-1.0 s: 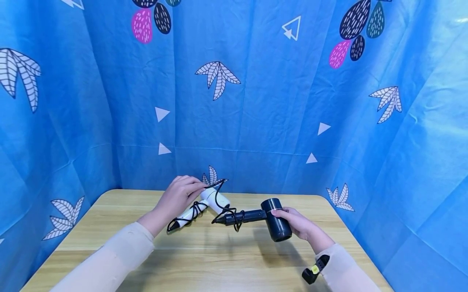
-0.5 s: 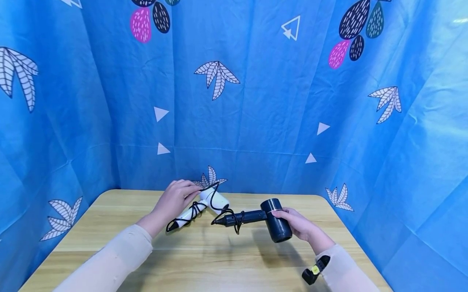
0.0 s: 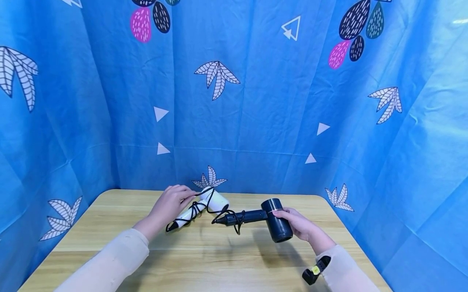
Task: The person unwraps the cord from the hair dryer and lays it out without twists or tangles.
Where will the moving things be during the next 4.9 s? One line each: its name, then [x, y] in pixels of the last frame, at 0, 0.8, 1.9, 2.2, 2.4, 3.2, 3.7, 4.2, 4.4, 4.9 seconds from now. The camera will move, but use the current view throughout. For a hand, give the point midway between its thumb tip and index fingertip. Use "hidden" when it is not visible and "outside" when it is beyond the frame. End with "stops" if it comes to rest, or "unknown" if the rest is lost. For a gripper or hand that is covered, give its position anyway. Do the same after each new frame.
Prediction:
black hair dryer with cord: [269, 216] [271, 214] [276, 211] [275, 211] [276, 210] [278, 209] [280, 209] [281, 210] stops
left hand: [193, 197] [189, 207] [183, 218] [182, 221] [181, 223] [176, 226] [174, 225] [171, 217] [171, 213] [173, 196]
right hand: [272, 213] [274, 210] [278, 209] [279, 209] [279, 209] [281, 207] [282, 207] [283, 208] stops

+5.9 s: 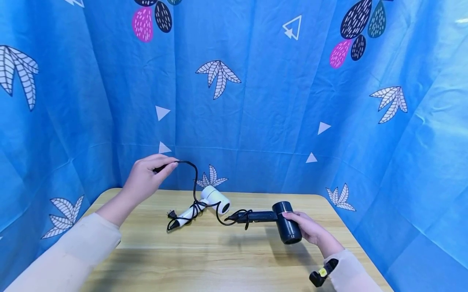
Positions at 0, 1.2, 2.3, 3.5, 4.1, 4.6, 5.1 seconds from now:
left hand: [173, 164] [162, 163] [149, 189] [145, 219] [140, 234] [135, 243] [134, 249]

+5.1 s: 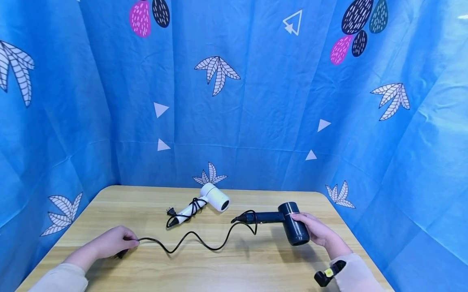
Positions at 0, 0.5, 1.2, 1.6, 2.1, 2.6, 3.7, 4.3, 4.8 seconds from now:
left hand: [133, 247] [133, 245] [143, 233] [154, 229] [168, 226] [187, 225] [217, 226] [229, 226] [232, 226]

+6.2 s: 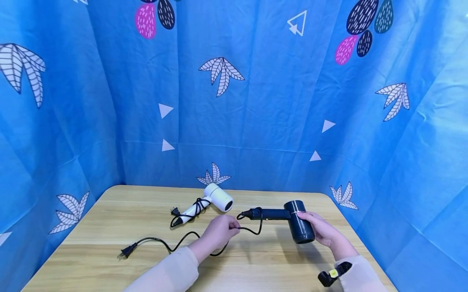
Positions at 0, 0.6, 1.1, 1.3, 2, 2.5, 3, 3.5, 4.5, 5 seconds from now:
black hair dryer with cord: [292, 216] [293, 217] [293, 218] [294, 219] [300, 221] [306, 221] [314, 224] [320, 227] [329, 231] [329, 233]
left hand: [236, 233] [234, 231] [226, 221] [221, 217] [207, 215] [198, 219] [196, 229] [192, 236] [182, 241] [186, 250]

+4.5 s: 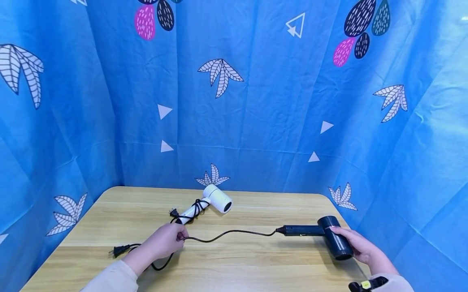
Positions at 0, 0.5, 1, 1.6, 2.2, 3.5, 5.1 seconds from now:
left hand: [181, 243] [185, 251] [189, 254] [193, 258] [197, 260] [192, 257] [164, 243]

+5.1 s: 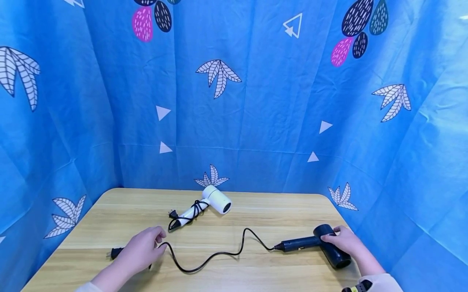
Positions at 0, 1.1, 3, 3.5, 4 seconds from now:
black hair dryer with cord: [325, 241] [326, 240] [339, 242] stops
left hand: [163, 244] [147, 251] [99, 255] [114, 271] [119, 272]

